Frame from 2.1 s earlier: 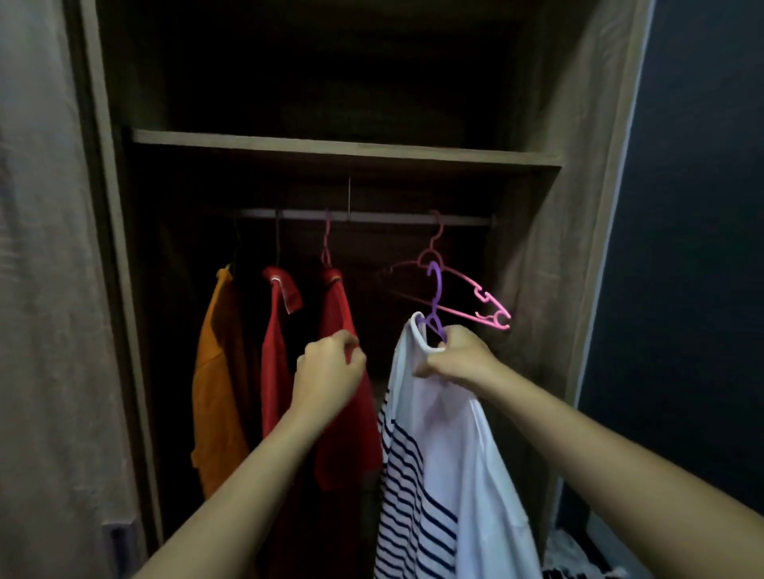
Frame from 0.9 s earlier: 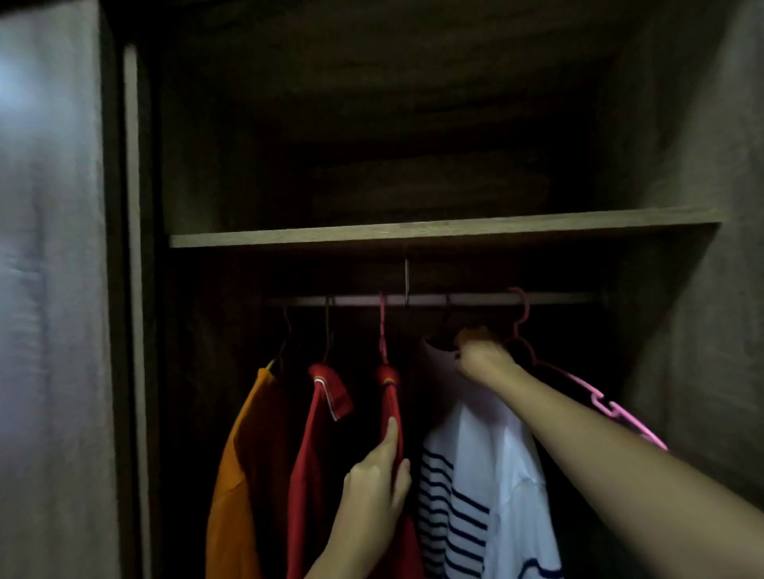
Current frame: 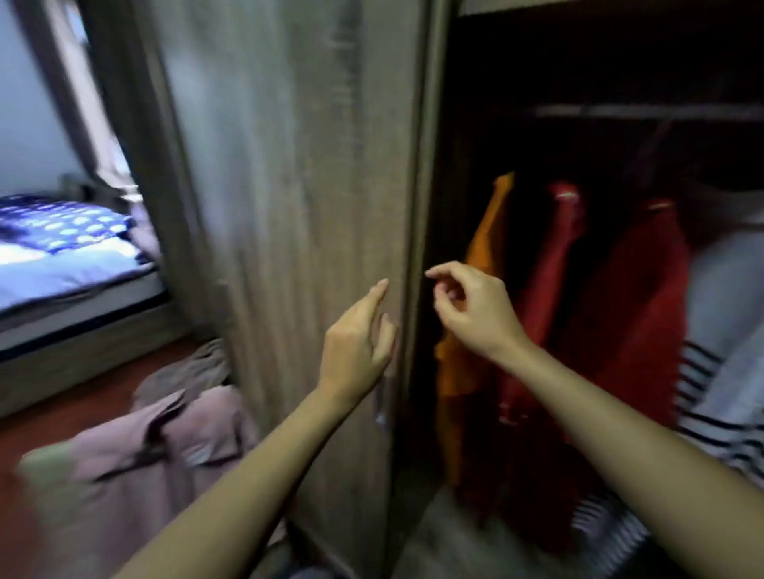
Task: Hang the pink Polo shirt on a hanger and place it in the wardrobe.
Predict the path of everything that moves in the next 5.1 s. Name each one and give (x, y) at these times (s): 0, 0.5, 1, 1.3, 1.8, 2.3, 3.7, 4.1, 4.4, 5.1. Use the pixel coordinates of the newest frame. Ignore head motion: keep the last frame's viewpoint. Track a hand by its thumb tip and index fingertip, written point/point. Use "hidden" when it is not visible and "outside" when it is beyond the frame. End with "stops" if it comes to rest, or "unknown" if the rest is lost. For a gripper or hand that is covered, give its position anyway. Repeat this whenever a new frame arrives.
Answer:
pink polo shirt: (155, 478) (155, 478) (128, 525) (103, 496) (202, 463) (226, 483) (403, 539) (547, 565) outside outside
left hand: (385, 319)/(384, 288) (102, 421)/(79, 393) (115, 442)/(118, 428) (94, 422)/(94, 442) (187, 376)/(180, 377) (173, 307)/(183, 288) (363, 359)/(380, 353) (492, 343)/(483, 357) (699, 317)/(680, 331) outside
right hand: (439, 290)/(425, 277) (189, 427)/(208, 395) (211, 432)/(213, 406) (216, 353)/(213, 358) (264, 282)/(261, 286) (358, 330)/(347, 321) (603, 476)/(575, 443) outside/(748, 428) outside outside

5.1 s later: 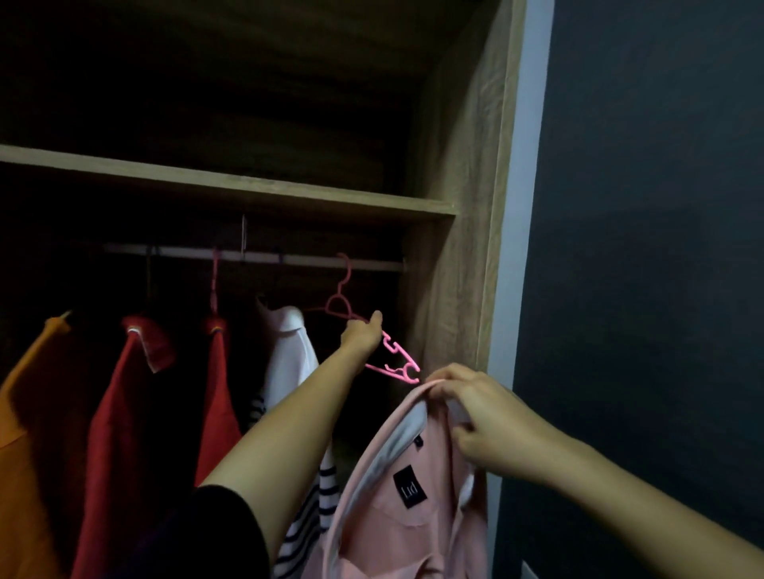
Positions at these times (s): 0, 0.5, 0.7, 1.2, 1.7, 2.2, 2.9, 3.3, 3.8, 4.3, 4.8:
pink polo shirt: (406, 513) (394, 484) (384, 507) outside outside outside outside hidden hidden hidden hidden
pink plastic hanger: (344, 325) (358, 302) (348, 307) (245, 352) outside outside outside outside outside outside outside
left hand: (380, 311)/(363, 332) (388, 313)/(382, 308) (387, 330)/(386, 321) (234, 388)/(246, 349) outside outside unknown
right hand: (458, 411)/(421, 393) (434, 381)/(412, 370) (426, 392)/(404, 379) (359, 511)/(324, 477) outside outside outside outside outside outside outside

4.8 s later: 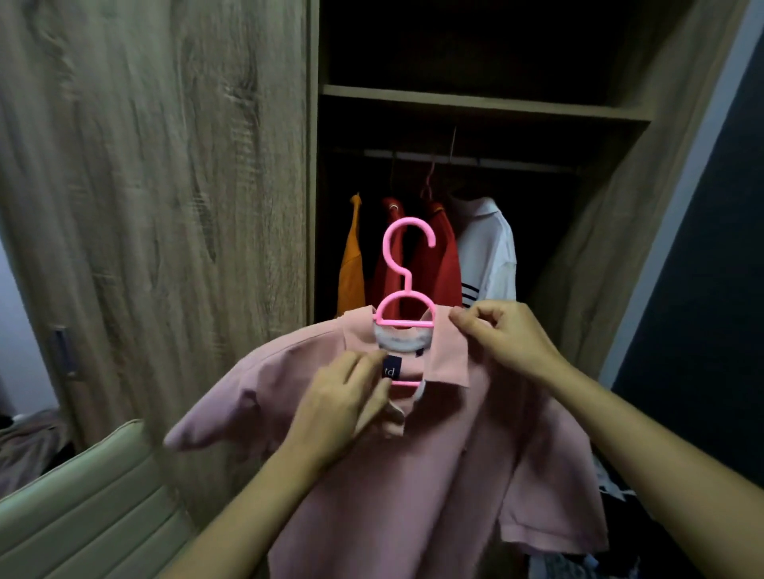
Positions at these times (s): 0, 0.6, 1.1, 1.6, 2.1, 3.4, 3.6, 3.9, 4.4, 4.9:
pink polo shirt: (412, 454) (376, 435) (404, 466) (412, 454) (414, 457) (379, 451) (378, 446) (399, 458) (417, 451) (395, 446)
pink plastic hanger: (403, 337) (340, 298) (413, 340) (413, 325) (430, 320) (382, 311) (389, 303) (406, 295) (432, 304) (416, 311)
left hand: (372, 368)/(365, 340) (271, 312)/(248, 325) (350, 344)/(348, 344) (325, 326)/(321, 336) (317, 315)/(332, 316) (278, 318)/(268, 322) (285, 310)/(276, 315) (286, 336)/(279, 322) (256, 391)/(278, 337) (352, 335)/(343, 338)
right hand: (453, 309)/(473, 333) (522, 321)/(526, 339) (479, 331)/(491, 345) (489, 316)/(492, 318) (488, 308)/(487, 315) (512, 310)/(501, 329) (497, 310)/(488, 298) (504, 292)/(493, 288) (521, 308)/(511, 308) (480, 295)/(490, 269)

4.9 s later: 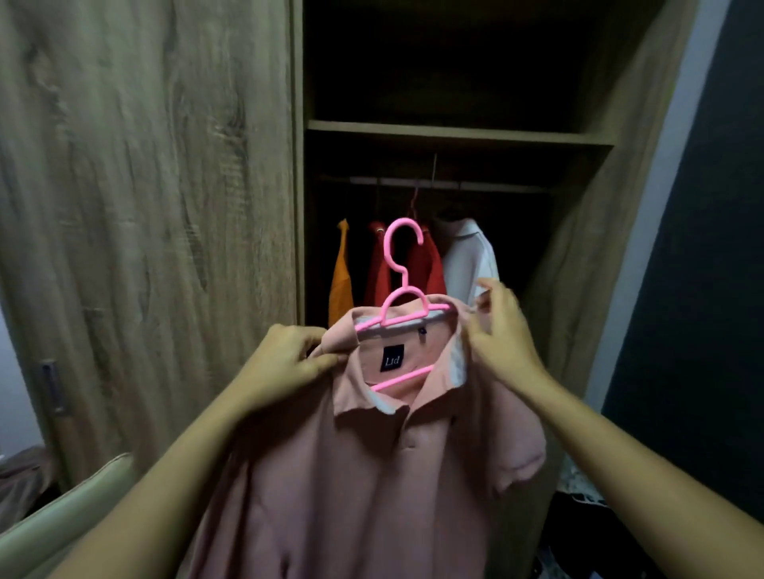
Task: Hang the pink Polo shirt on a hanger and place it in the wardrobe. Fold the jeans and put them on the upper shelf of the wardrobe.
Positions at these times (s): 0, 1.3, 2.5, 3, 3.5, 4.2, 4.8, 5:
pink polo shirt: (388, 466) (572, 306) (543, 239) (634, 255) stops
pink plastic hanger: (403, 331) (548, 251) (507, 211) (514, 207) hidden hidden hidden hidden
left hand: (342, 357)/(334, 360) (509, 254)/(500, 240) (491, 262)/(484, 228) (444, 280)/(428, 265) (258, 518)/(230, 505) outside outside outside
right hand: (465, 313)/(473, 287) (551, 271)/(544, 270) (508, 217)/(509, 216) (468, 235)/(462, 222) (289, 465)/(277, 446) outside outside outside

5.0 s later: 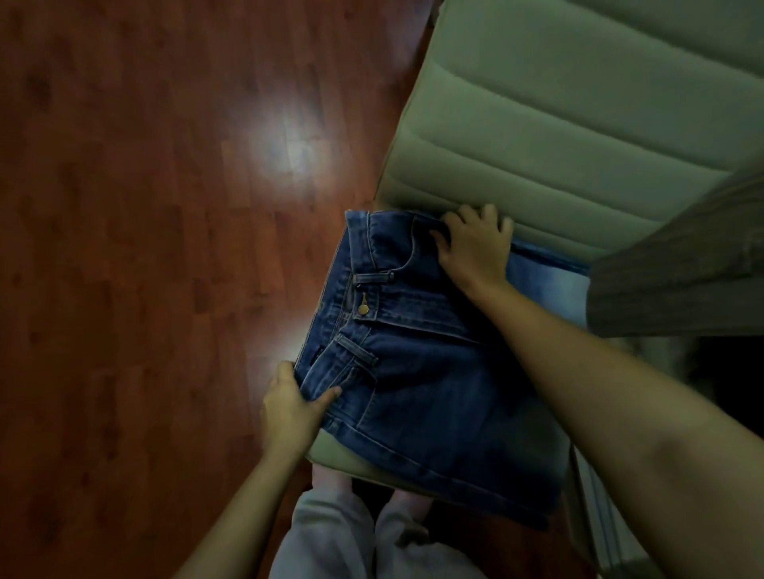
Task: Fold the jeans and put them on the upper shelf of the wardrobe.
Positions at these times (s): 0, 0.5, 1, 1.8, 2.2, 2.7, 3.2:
blue jeans: (430, 364) (440, 360) (736, 374) hidden hidden hidden hidden
left hand: (338, 386)/(305, 377) (370, 398)/(367, 390) outside unknown
right hand: (434, 232)/(447, 227) (522, 248)/(532, 247) unknown

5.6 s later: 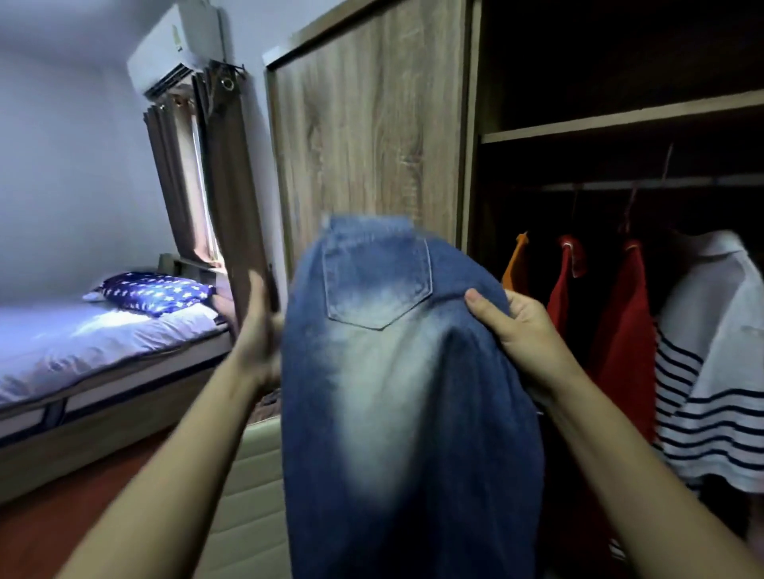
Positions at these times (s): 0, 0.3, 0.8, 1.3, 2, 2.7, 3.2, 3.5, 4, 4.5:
blue jeans: (406, 400) (417, 452) (412, 457) (430, 462) (427, 402) (397, 407) (390, 561) (389, 498) (401, 480) (391, 476)
left hand: (253, 186)/(339, 223) (345, 398)/(350, 375) (318, 335)/(331, 326) (356, 374)/(347, 351) (357, 294)/(327, 252) (312, 265)/(318, 263) (331, 440)/(344, 452) (324, 438)/(308, 378) (324, 416)/(311, 359) (333, 382)/(311, 357)
right hand: (464, 295)/(452, 297) (479, 403)/(470, 380) (514, 355)/(504, 341) (506, 340)/(502, 338) (503, 382)/(531, 324) (477, 344)/(456, 339) (459, 441)/(445, 453) (492, 424)/(459, 410) (523, 350)/(467, 349) (496, 374)/(520, 340)

